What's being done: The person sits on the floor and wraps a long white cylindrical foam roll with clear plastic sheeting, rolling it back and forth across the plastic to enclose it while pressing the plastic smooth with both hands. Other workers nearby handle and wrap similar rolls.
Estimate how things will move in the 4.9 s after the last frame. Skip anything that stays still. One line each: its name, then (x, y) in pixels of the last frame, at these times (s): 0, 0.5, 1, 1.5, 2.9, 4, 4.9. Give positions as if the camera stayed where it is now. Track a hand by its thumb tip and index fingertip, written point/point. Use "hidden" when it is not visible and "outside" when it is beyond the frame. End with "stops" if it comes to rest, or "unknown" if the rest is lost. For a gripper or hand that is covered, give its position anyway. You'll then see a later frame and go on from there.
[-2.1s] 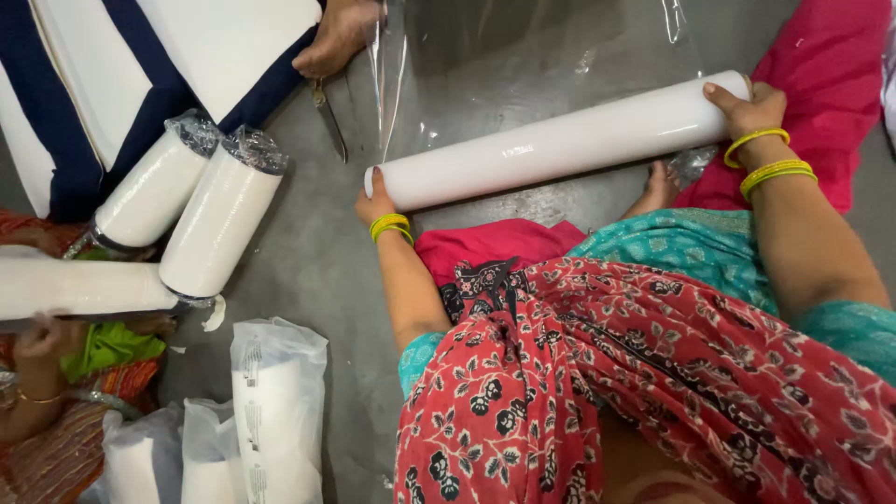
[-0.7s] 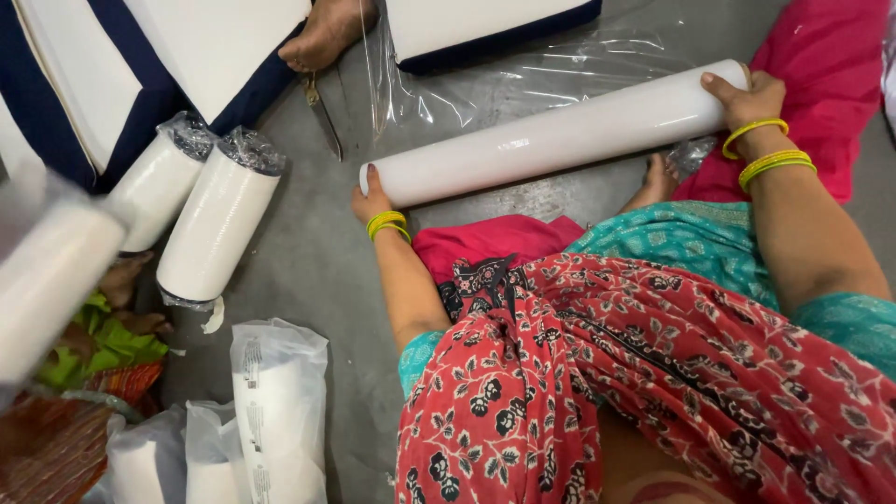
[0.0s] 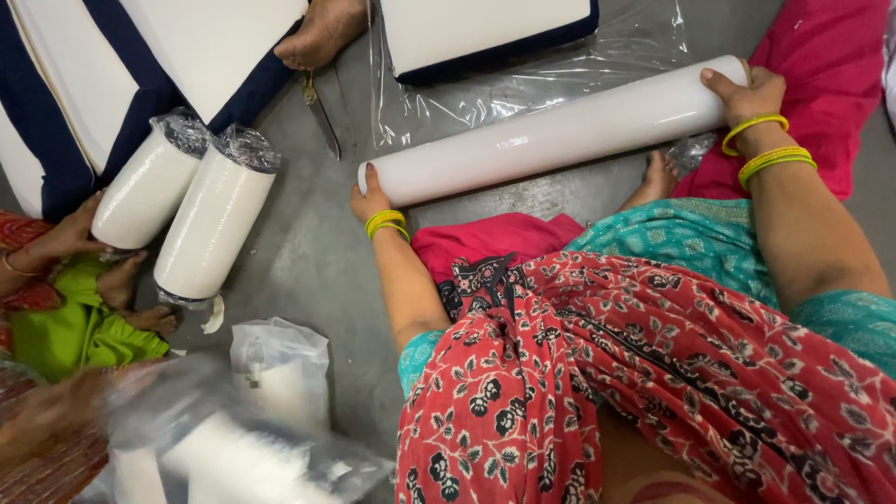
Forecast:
long white roll of clear plastic film: (553, 132) (551, 129) (552, 131) (550, 129) (555, 120) (554, 122) (557, 105)
left hand: (370, 164)/(373, 178) (368, 161)/(368, 175) (361, 160)/(368, 180) (346, 169)/(367, 182) (372, 157)/(368, 168) (372, 159)/(368, 167) (364, 160)/(367, 167)
right hand: (705, 71)/(721, 71) (706, 65)/(719, 67) (705, 68)/(720, 67) (717, 77)/(737, 76) (714, 70)/(736, 59) stops

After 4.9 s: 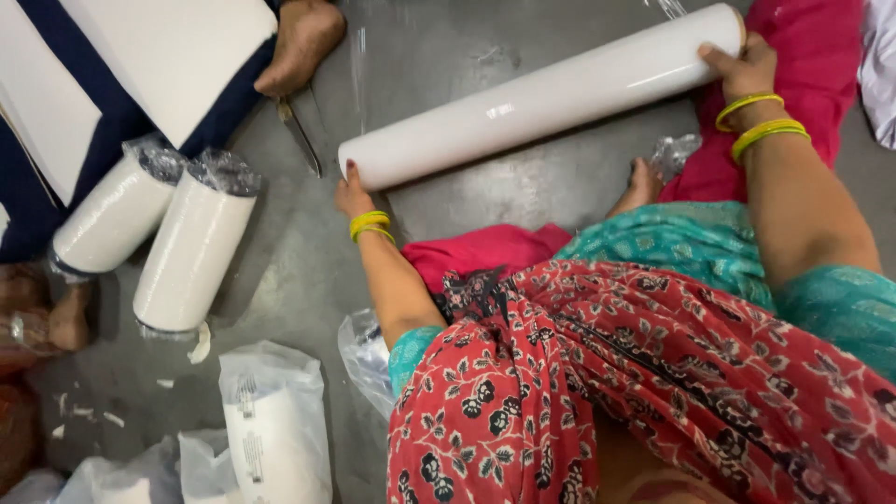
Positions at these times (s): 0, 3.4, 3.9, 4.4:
long white roll of clear plastic film: (540, 99) (487, 92) (495, 92) (504, 110)
left hand: (352, 165)/(356, 171) (330, 137)/(337, 153) (333, 137)/(339, 152) (332, 144)/(335, 157)

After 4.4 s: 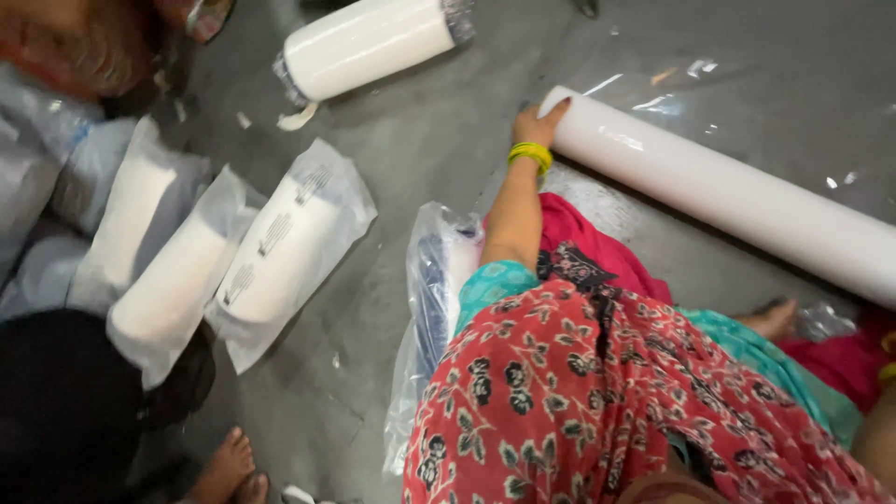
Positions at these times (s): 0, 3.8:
long white roll of clear plastic film: (735, 200) (785, 198)
left hand: (570, 99)/(552, 110) (586, 86)/(562, 104)
right hand: (857, 165)/(870, 155) outside

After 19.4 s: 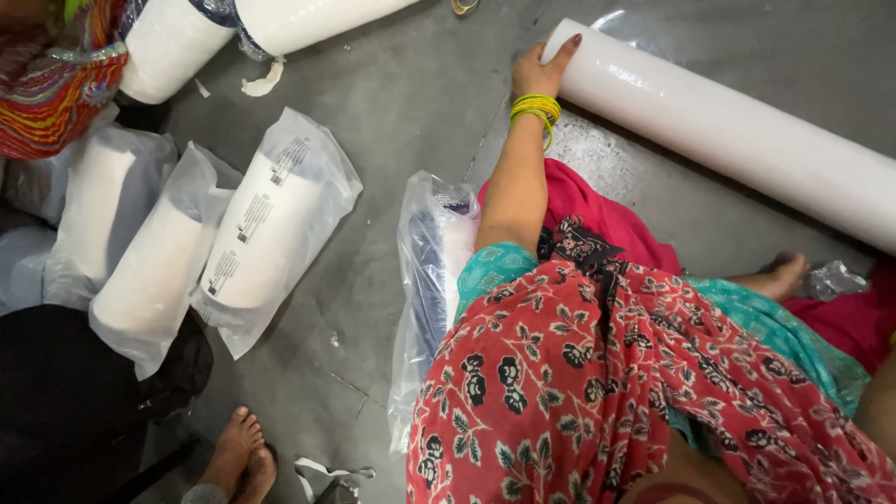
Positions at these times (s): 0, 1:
long white roll of clear plastic film: (749, 141) (853, 127)

